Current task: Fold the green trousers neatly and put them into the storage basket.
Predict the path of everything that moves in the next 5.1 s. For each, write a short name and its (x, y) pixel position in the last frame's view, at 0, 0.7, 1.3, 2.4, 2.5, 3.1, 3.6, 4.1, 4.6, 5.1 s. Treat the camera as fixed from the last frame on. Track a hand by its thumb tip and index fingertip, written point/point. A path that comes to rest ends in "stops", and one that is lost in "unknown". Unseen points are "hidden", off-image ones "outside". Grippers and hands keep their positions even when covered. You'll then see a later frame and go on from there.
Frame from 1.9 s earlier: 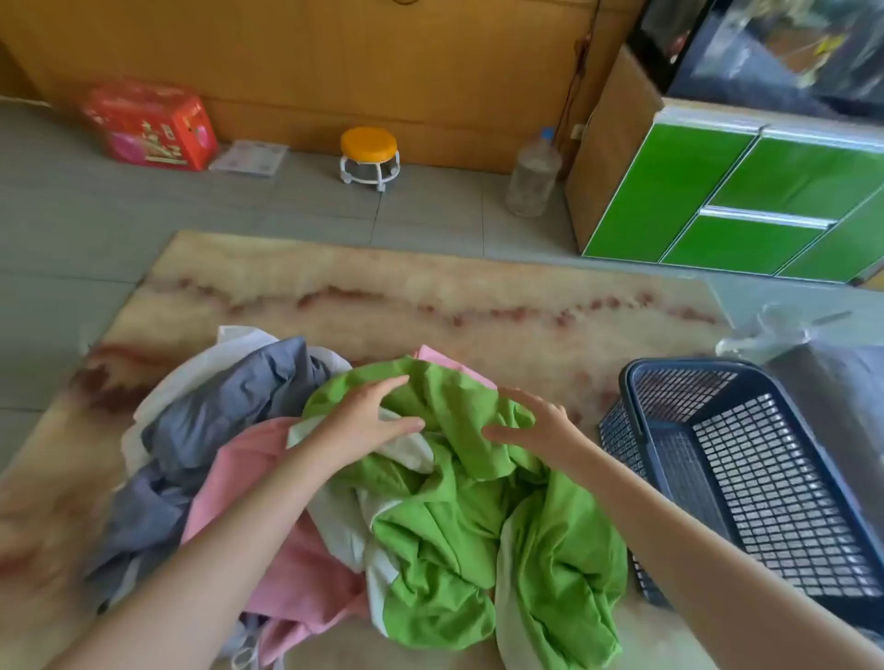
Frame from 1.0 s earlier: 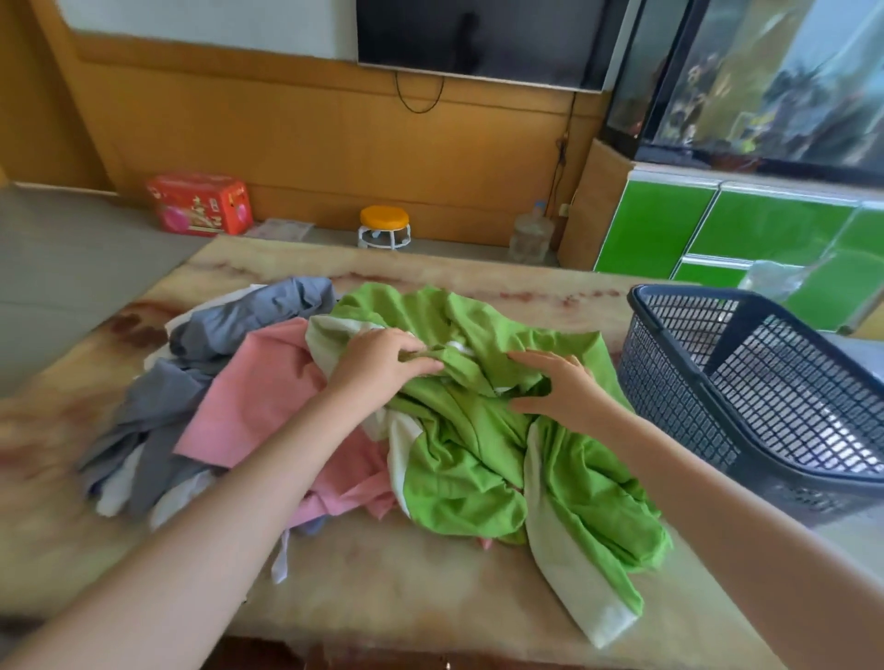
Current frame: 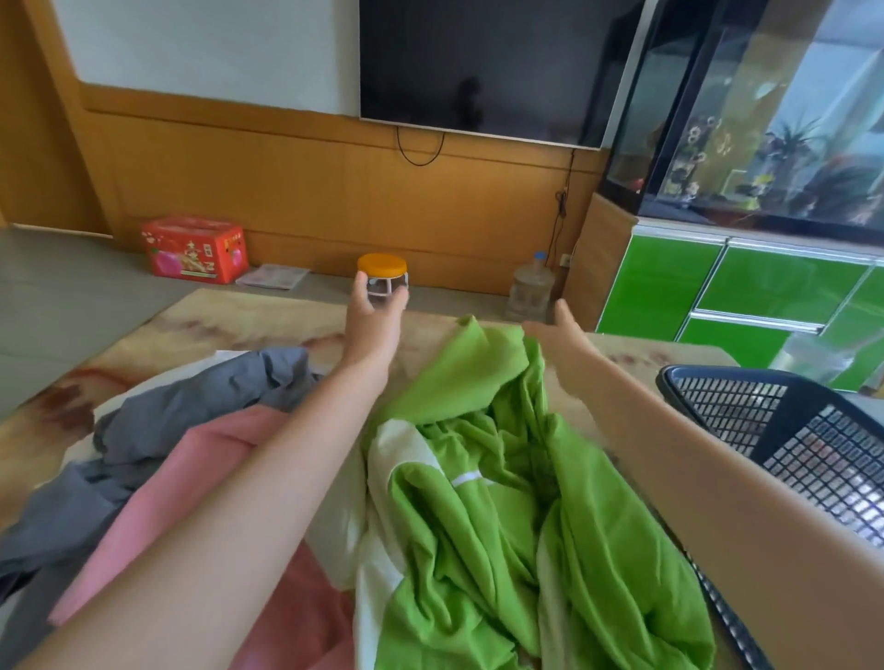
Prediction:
green and white garment: (490, 497) (498, 510) (517, 556) (541, 607) (547, 627) (463, 627) (445, 602) (403, 569) (411, 542) (418, 579)
left hand: (405, 286)/(374, 270) (411, 471)/(420, 442) (449, 540)/(456, 482) (426, 518)/(441, 482) (396, 507)/(425, 484) (236, 497)/(284, 436) (275, 575)/(297, 510) (296, 511)/(347, 460) (400, 617)/(414, 596) (332, 646)/(352, 587)
right hand: (524, 323)/(554, 304) (440, 554)/(443, 531) (617, 518)/(608, 490) outside outside outside outside/(547, 571) outside/(562, 612) (567, 654)/(533, 595) outside/(518, 622)

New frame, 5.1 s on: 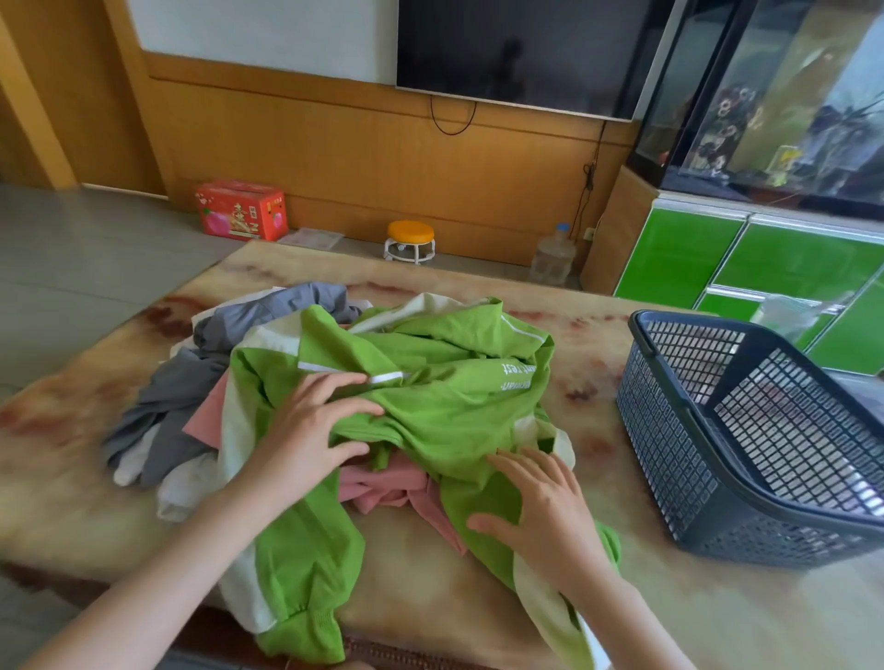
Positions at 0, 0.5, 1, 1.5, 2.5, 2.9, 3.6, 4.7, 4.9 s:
green and white garment: (421, 414) (430, 415) (432, 409) (471, 431) (494, 394) (505, 417) (508, 416) (478, 441) (465, 442)
left hand: (364, 455)/(378, 421) (416, 427)/(407, 403) (464, 341)/(466, 305) (343, 326)/(347, 307) (455, 341)/(457, 330) (427, 385)/(436, 360) (411, 346)/(405, 360) (343, 388)/(353, 398) (370, 437)/(379, 434)
right hand: (470, 517)/(490, 464) (504, 518)/(539, 445) (425, 482)/(415, 442) (617, 398)/(577, 381) (455, 433)/(451, 376) (589, 477)/(561, 460) (548, 449)/(551, 437) (586, 443)/(574, 440) (534, 494)/(529, 470)

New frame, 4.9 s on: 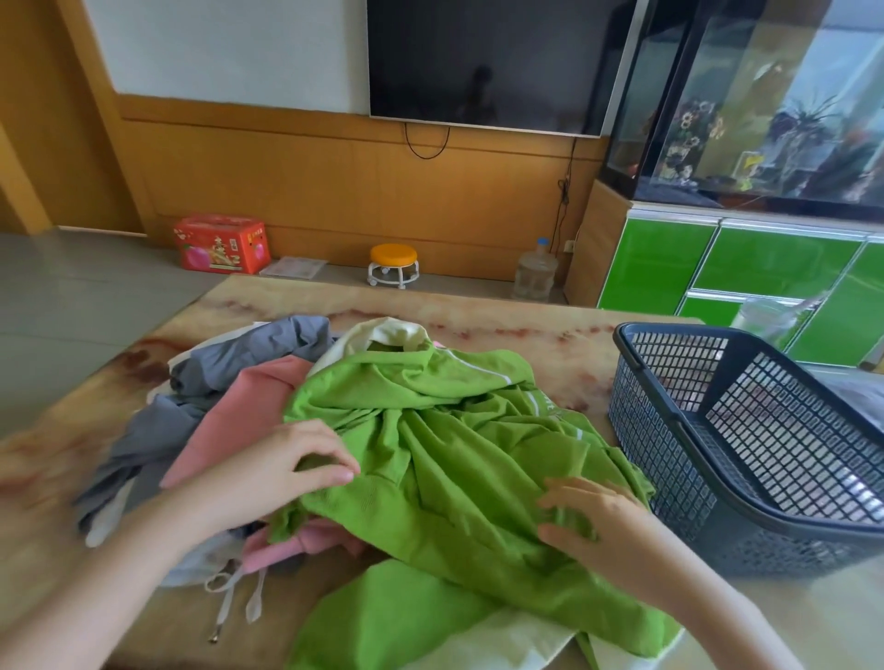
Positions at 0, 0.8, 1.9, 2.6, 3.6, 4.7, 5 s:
green and white garment: (456, 477) (453, 495) (355, 468) (385, 471) (374, 442) (377, 430) (376, 448)
left hand: (356, 480)/(366, 475) (358, 483)/(359, 473) (248, 348)/(253, 351) (304, 370)/(305, 350) (331, 351)/(327, 338) (493, 414)/(504, 372) (501, 437)/(502, 408)
right hand: (531, 527)/(525, 499) (479, 596)/(465, 581) (264, 282)/(269, 298) (426, 376)/(431, 361) (373, 319)/(380, 311) (521, 566)/(508, 493) (546, 529)/(551, 499)

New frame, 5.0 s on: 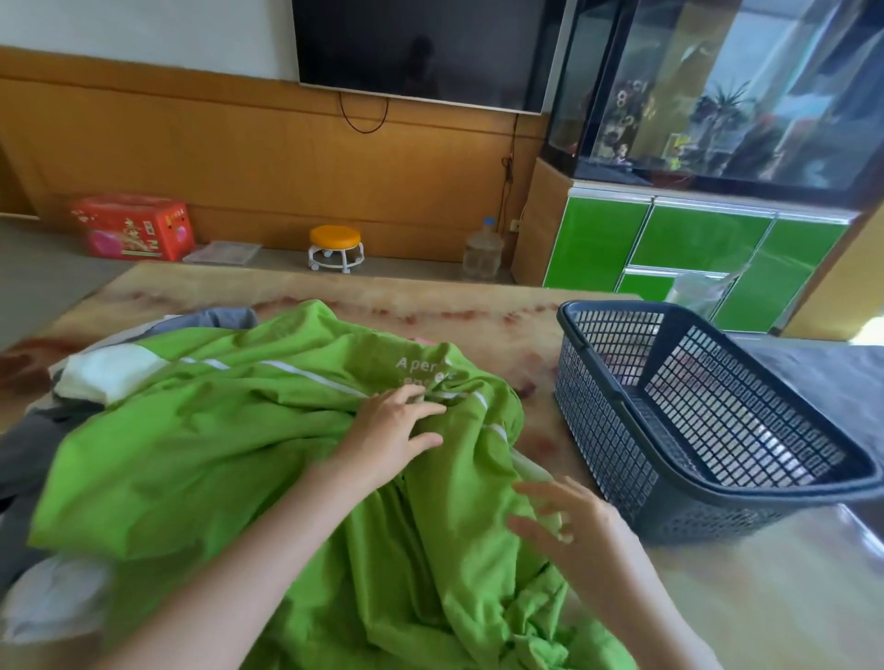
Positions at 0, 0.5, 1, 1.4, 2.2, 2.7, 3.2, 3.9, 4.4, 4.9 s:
green and white garment: (304, 456) (316, 476) (319, 475) (320, 471) (312, 454) (302, 437) (313, 441) (314, 426) (339, 428) (348, 430)
left hand: (445, 430)/(446, 399) (421, 539)/(433, 523) (536, 485)/(542, 436) (434, 477)/(478, 444) (428, 459)/(433, 429) (436, 419)/(445, 409) (453, 385)/(446, 351) (423, 367)/(424, 361) (392, 333)/(384, 334) (404, 364)/(398, 361)
right hand: (492, 531)/(498, 494) (482, 588)/(468, 545) (539, 512)/(548, 488) (569, 447)/(558, 431) (516, 316)/(518, 316) (457, 360)/(465, 348) (485, 378)/(503, 400) (498, 380)/(508, 373) (490, 391)/(511, 381) (469, 367)/(485, 351)

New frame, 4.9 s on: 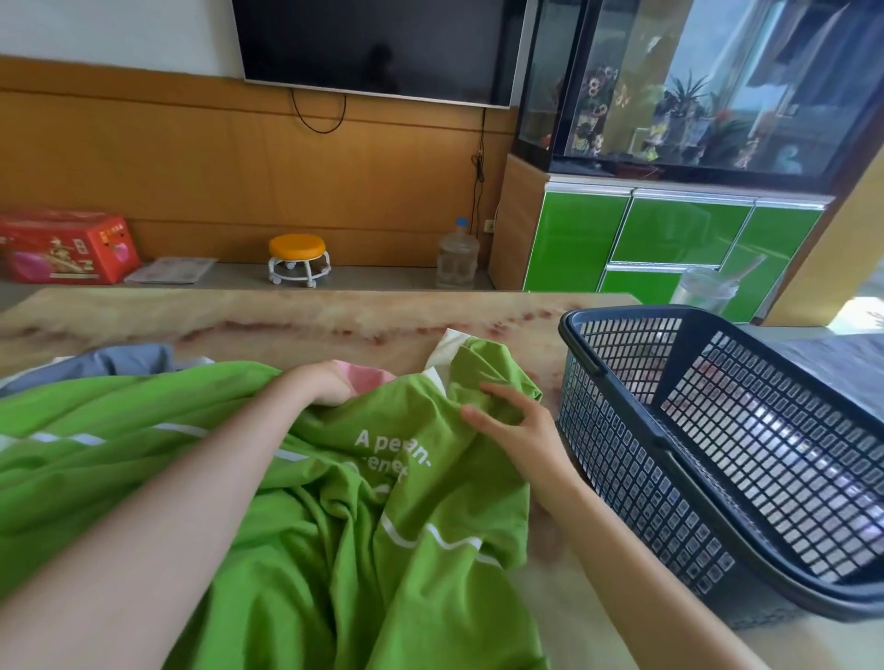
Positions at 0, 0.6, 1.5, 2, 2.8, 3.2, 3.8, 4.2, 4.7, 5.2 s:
green and white garment: (297, 504) (322, 478) (290, 496) (250, 603) outside outside outside outside outside outside
left hand: (370, 403)/(364, 397) (348, 261)/(338, 255) (470, 458)/(459, 432) outside/(474, 599) outside outside outside outside outside outside
right hand: (455, 408)/(473, 382) (509, 391)/(511, 349) (502, 518)/(521, 469) (524, 626)/(523, 559) outside outside outside outside outside outside

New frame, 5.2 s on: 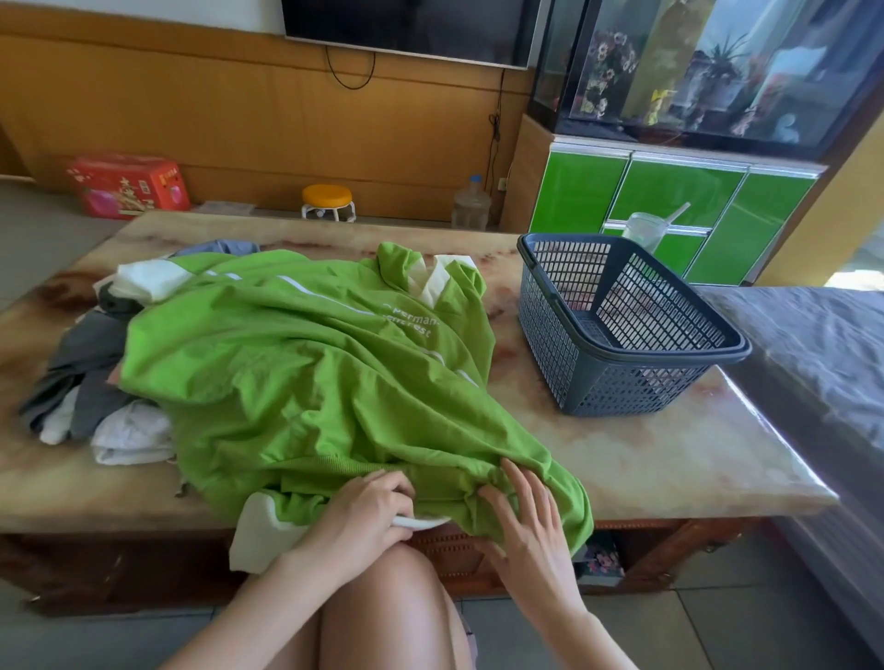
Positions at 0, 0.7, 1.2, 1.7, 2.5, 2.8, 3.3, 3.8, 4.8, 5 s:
green and white garment: (345, 387) (342, 390) (333, 395) (334, 396) (336, 410) (330, 402) (327, 388) (316, 371) (319, 363) (320, 361)
left hand: (419, 519)/(417, 514) (415, 515)/(408, 450) (427, 503)/(420, 425) (387, 497)/(395, 459) (408, 513)/(371, 539) (445, 425)/(434, 419) (397, 410)/(404, 395) (335, 390)/(345, 373) (437, 406)/(430, 385) (400, 389)/(398, 381)
right hand: (477, 562)/(481, 497) (541, 426)/(527, 420) (479, 468)/(470, 463) (478, 485)/(465, 468) (488, 486)/(496, 454) (456, 497)/(445, 466) (503, 445)/(495, 428) (459, 392)/(471, 381) (478, 399)/(495, 369) (463, 389)/(501, 369)

